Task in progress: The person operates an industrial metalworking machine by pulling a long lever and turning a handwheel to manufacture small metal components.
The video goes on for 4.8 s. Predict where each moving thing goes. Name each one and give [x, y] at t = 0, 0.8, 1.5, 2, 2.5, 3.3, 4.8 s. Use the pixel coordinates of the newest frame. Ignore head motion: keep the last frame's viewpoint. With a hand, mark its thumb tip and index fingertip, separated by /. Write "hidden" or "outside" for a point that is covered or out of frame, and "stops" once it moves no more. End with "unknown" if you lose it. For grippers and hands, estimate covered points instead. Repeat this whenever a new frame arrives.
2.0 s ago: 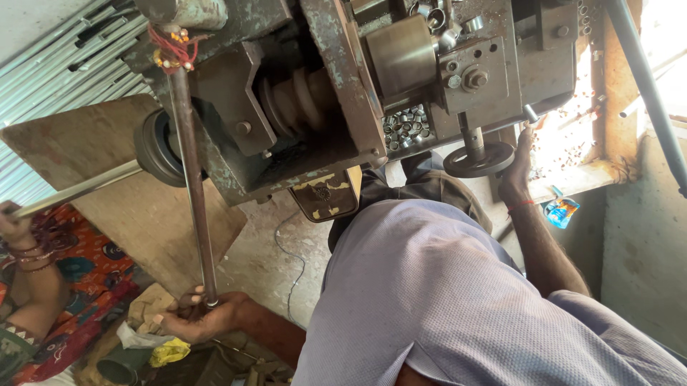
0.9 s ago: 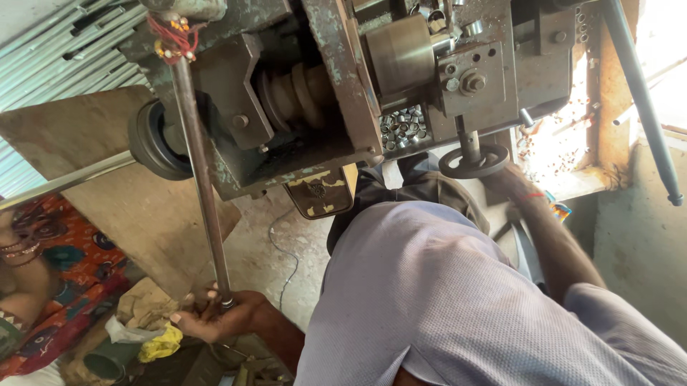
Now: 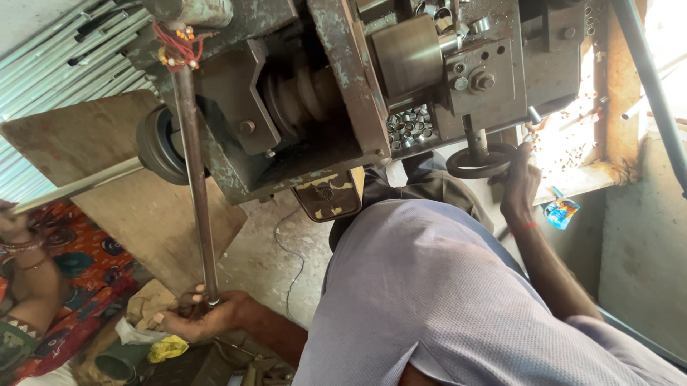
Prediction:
left hand: [192, 288]/[161, 312] [191, 290]/[161, 313] [186, 302]/[161, 308] [185, 294]/[158, 310] [179, 323]/[193, 303] [190, 293]/[163, 313] [196, 286]/[164, 312]
right hand: [530, 150]/[496, 155] [541, 129]/[497, 144] [538, 139]/[498, 151] [486, 174]/[474, 178] [457, 167]/[458, 162] [538, 143]/[499, 151] [464, 187]/[462, 188]

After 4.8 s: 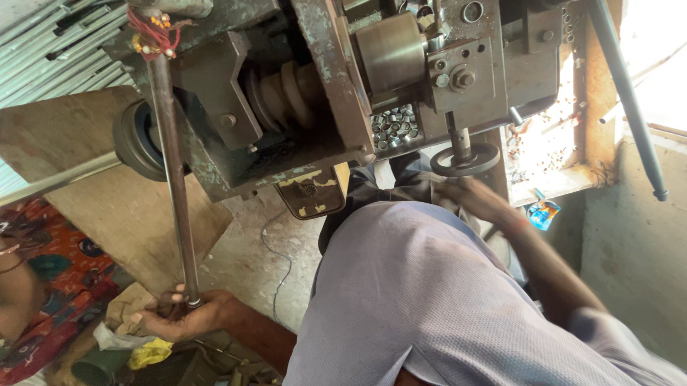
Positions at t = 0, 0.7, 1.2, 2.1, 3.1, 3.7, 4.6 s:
long steel lever: [176, 180] [192, 182] [180, 180] [176, 181] [177, 182] [192, 182] [176, 182]
left hand: [176, 286]/[142, 313] [198, 296]/[165, 318] [171, 290]/[138, 317] [172, 289]/[140, 315] [178, 288]/[139, 313] [198, 293]/[161, 321] [173, 289]/[136, 315]
right hand: [450, 187]/[447, 188] [431, 166]/[435, 159] [476, 167]/[469, 162] [523, 132]/[480, 144] [481, 170]/[472, 160] [438, 168]/[437, 157] [448, 169]/[447, 164]

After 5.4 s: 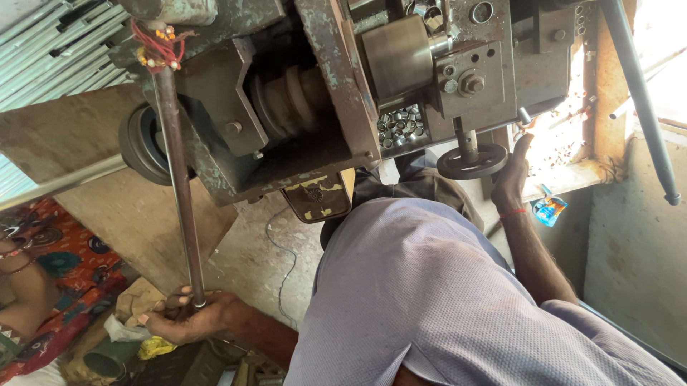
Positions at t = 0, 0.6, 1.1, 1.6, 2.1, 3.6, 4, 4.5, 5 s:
long steel lever: [181, 186] [179, 183] [181, 184] [200, 186] [183, 183] [180, 183] [181, 183] [183, 182] [196, 184]
left hand: [179, 294]/[143, 314] [173, 304]/[148, 307] [184, 287]/[148, 314] [178, 328]/[193, 305] [186, 291]/[157, 315] [179, 289]/[142, 314] [188, 288]/[152, 312] [190, 291]/[154, 320] [208, 290]/[168, 317]
right hand: [533, 132]/[488, 149] [524, 135]/[484, 144] [482, 167]/[474, 163] [468, 161]/[471, 151] [444, 179]/[442, 182] [527, 127]/[477, 142] [468, 159]/[464, 181] [455, 190]/[444, 184] [430, 174]/[431, 164]

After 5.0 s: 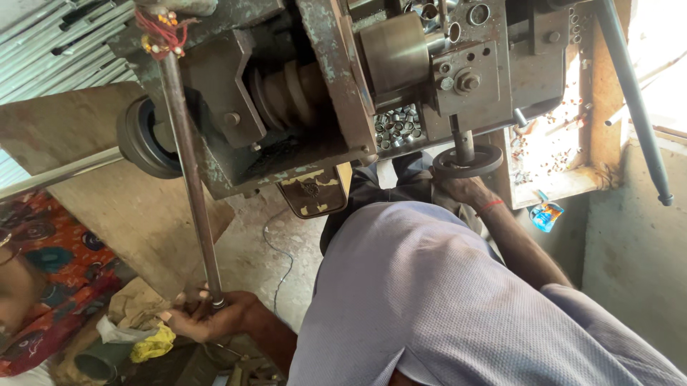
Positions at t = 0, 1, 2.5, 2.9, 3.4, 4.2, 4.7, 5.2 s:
long steel lever: [193, 180] [178, 179] [177, 179] [194, 182] [175, 180] stops
left hand: [202, 286]/[160, 314] [172, 285]/[138, 311] [176, 285]/[140, 314] [203, 292]/[162, 317] [135, 322]/[153, 303] [137, 318]/[154, 303] [136, 316]/[160, 304] [153, 309]/[144, 299]
right hand: [428, 176]/[429, 166] [497, 154]/[474, 173] [470, 181]/[457, 186] [460, 164]/[456, 154] [486, 176]/[470, 163] [527, 138]/[485, 152] [524, 130]/[481, 141] [470, 159]/[469, 148]

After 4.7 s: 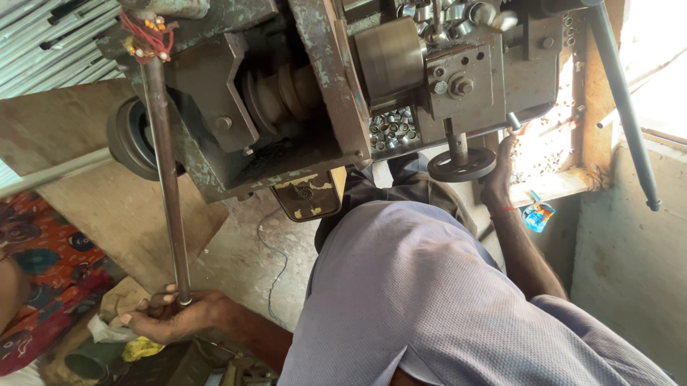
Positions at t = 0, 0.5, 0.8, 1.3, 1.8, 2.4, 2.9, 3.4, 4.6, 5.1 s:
left hand: [127, 319]/[152, 306] [145, 311]/[136, 301] [172, 294]/[137, 321] [160, 290]/[126, 316] [164, 287]/[131, 314] [166, 290]/[135, 310] [157, 293]/[126, 310] [166, 290]/[134, 311] stops
right hand: [517, 134]/[475, 144] [464, 161]/[463, 150] [438, 179]/[444, 174] [429, 184]/[428, 181] [459, 167]/[451, 176] [522, 136]/[481, 149] [517, 141]/[475, 152] [474, 173]/[466, 168] [474, 171]/[463, 170] [516, 151]/[481, 156]

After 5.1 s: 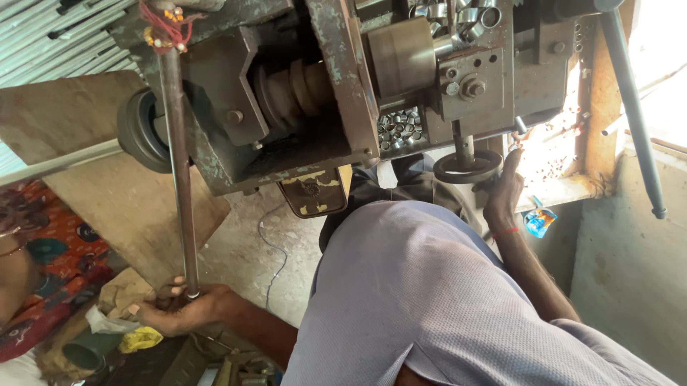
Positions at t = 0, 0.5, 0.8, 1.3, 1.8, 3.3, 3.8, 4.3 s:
long steel lever: [181, 173] [179, 173] [179, 173] [180, 173] [178, 171] [195, 170] [198, 166] [215, 162]
black handwheel: [467, 166] [466, 167] [468, 167] [467, 167] [467, 166] [465, 162] [464, 161] [459, 153]
left hand: [173, 281]/[136, 304] [172, 283]/[139, 302] [170, 281]/[138, 301] [147, 311]/[149, 294] [180, 281]/[147, 302] [202, 287]/[174, 304] [209, 285]/[184, 301] [224, 277]/[235, 275]
right hand: [521, 155]/[485, 159] [529, 146]/[484, 161] [531, 141]/[483, 152] [524, 147]/[481, 156] [480, 174]/[470, 169] [437, 166]/[438, 162] [435, 165]/[437, 159] [455, 171]/[460, 157]

